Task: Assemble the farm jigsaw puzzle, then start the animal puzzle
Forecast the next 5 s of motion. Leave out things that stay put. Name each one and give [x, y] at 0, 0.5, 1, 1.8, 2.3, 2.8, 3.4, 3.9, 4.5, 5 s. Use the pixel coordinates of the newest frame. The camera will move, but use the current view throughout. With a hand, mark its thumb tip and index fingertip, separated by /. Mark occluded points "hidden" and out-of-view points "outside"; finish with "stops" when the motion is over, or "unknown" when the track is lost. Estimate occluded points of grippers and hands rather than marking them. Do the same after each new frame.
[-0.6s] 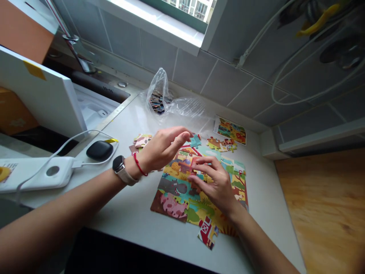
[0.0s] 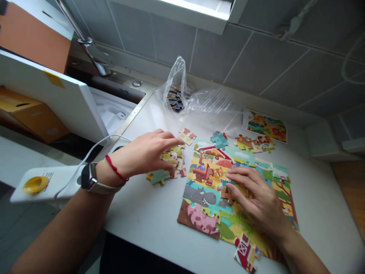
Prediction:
red barn puzzle piece: hidden hidden hidden [236, 179] [240, 171] [222, 162] [219, 164] [217, 162] [216, 160] [213, 161]
mint green corner puzzle piece: [159, 177] [159, 170] [171, 156] [214, 168] [173, 135] [165, 136] stops
left hand: [176, 164]/[185, 145] [164, 166]/[170, 157] [179, 146]/[181, 142] [220, 158]/[222, 152] [185, 133]/[189, 135] [208, 167]/[220, 158] [209, 170]/[217, 161] [208, 174]/[217, 160] [196, 194]/[217, 160] [194, 189]/[210, 162]
right hand: [230, 184]/[225, 178] [235, 186]/[229, 180] [240, 186]/[233, 181] [246, 183]/[236, 171] [247, 178]/[245, 163] [225, 172]/[223, 154] [222, 173]/[216, 161] [222, 171]/[216, 164] [221, 173]/[210, 161] [222, 173]/[209, 158]

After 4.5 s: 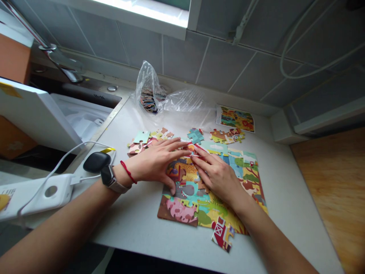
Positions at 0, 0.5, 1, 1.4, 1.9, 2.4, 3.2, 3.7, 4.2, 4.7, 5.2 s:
red barn puzzle piece: [192, 155] [190, 155] [191, 156] [191, 156] [190, 156] [190, 156] [195, 159] stops
left hand: [176, 188]/[193, 154] [173, 184]/[187, 157] [173, 185]/[187, 157] [176, 178]/[186, 158] [173, 185]/[188, 146] [170, 178]/[175, 162] [188, 181]/[190, 165] [190, 180]/[192, 163] [191, 182]/[191, 164] [191, 172]/[189, 165] [190, 170]/[190, 165]
right hand: [198, 166]/[187, 156] [198, 166]/[186, 153] [199, 164]/[193, 153] [198, 164]/[194, 155] [199, 163]/[192, 154] [199, 164]/[193, 154] [202, 171]/[195, 163] [199, 174]/[196, 169] [198, 179]/[192, 173] [198, 175]/[191, 174] [198, 175]/[192, 174]

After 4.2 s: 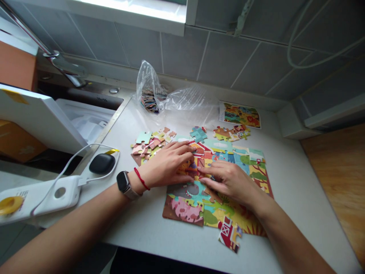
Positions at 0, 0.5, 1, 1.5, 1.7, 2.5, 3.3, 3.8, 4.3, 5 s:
lime and brown puzzle piece: [222, 133] [222, 133] [222, 133] [222, 133] [222, 133] [223, 133] [192, 150] [185, 161] [179, 165] [193, 182]
left hand: [195, 181]/[195, 163] [194, 172]/[193, 164] [193, 169]/[194, 164] [192, 167]/[195, 163] [193, 168]/[195, 163] [178, 149]/[193, 130] [181, 146]/[189, 145] [183, 176]/[185, 153] [174, 170]/[178, 158] [190, 190]/[194, 171]
right hand: [202, 178]/[196, 173] [202, 174]/[195, 173] [202, 174]/[196, 173] [202, 174]/[196, 173] [202, 174]/[197, 173] [222, 138]/[218, 125] [202, 156]/[198, 155] [212, 176]/[204, 172] [207, 184]/[196, 179] [218, 179]/[214, 168]

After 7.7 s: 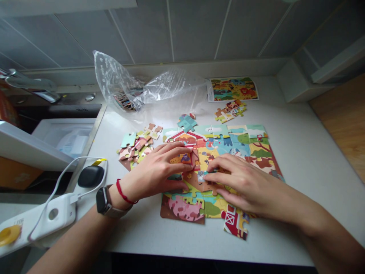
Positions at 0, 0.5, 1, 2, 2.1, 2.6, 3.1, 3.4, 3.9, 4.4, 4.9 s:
left hand: [188, 185]/[192, 171] [188, 186]/[192, 167] [189, 197]/[195, 165] [187, 202]/[198, 155] [187, 202]/[198, 155] [188, 203]/[198, 156] [188, 204]/[198, 159] unknown
right hand: [218, 185]/[205, 182] [214, 188]/[205, 186] [213, 180]/[201, 174] [205, 213]/[183, 183] [206, 211]/[183, 187] [206, 215]/[185, 193] [203, 220]/[191, 193] [205, 213]/[191, 192] [203, 192]/[193, 185] [212, 171]/[201, 170] [209, 188]/[205, 181]

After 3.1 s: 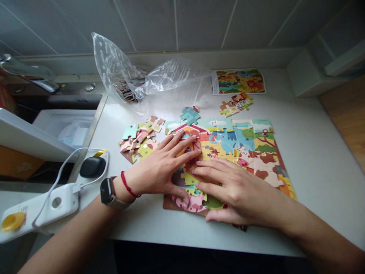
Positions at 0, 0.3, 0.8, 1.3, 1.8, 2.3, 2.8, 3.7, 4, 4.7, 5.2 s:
right hand: [204, 212]/[193, 186] [207, 206]/[193, 185] [205, 185]/[196, 178] [216, 164]/[205, 163] [212, 182]/[207, 175] [212, 185]/[208, 174] [223, 145]/[220, 128] [225, 142]/[219, 132] [225, 141]/[219, 132] [260, 128]/[253, 116] [260, 129]/[252, 120]

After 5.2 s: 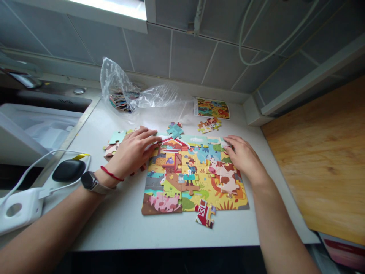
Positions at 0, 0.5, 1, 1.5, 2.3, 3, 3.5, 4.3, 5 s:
mint green corner puzzle piece: [117, 138] [117, 138] [117, 138] [118, 131] [150, 135] [186, 157] [188, 158] [186, 159] [215, 143]
left hand: [157, 144]/[162, 142] [154, 143]/[162, 142] [75, 98]/[102, 124] [128, 124]/[123, 125] [149, 130]/[145, 126] [178, 175]/[180, 169] [177, 165]/[177, 152] [175, 166]/[181, 152] [173, 164]/[176, 162]
right hand: [226, 145]/[221, 138] [226, 147]/[220, 140] [230, 136]/[226, 135] [212, 147]/[209, 145] [204, 152]/[200, 152] [195, 167]/[190, 162] [191, 168]/[196, 163] [192, 166]/[190, 160] [217, 147]/[217, 145]

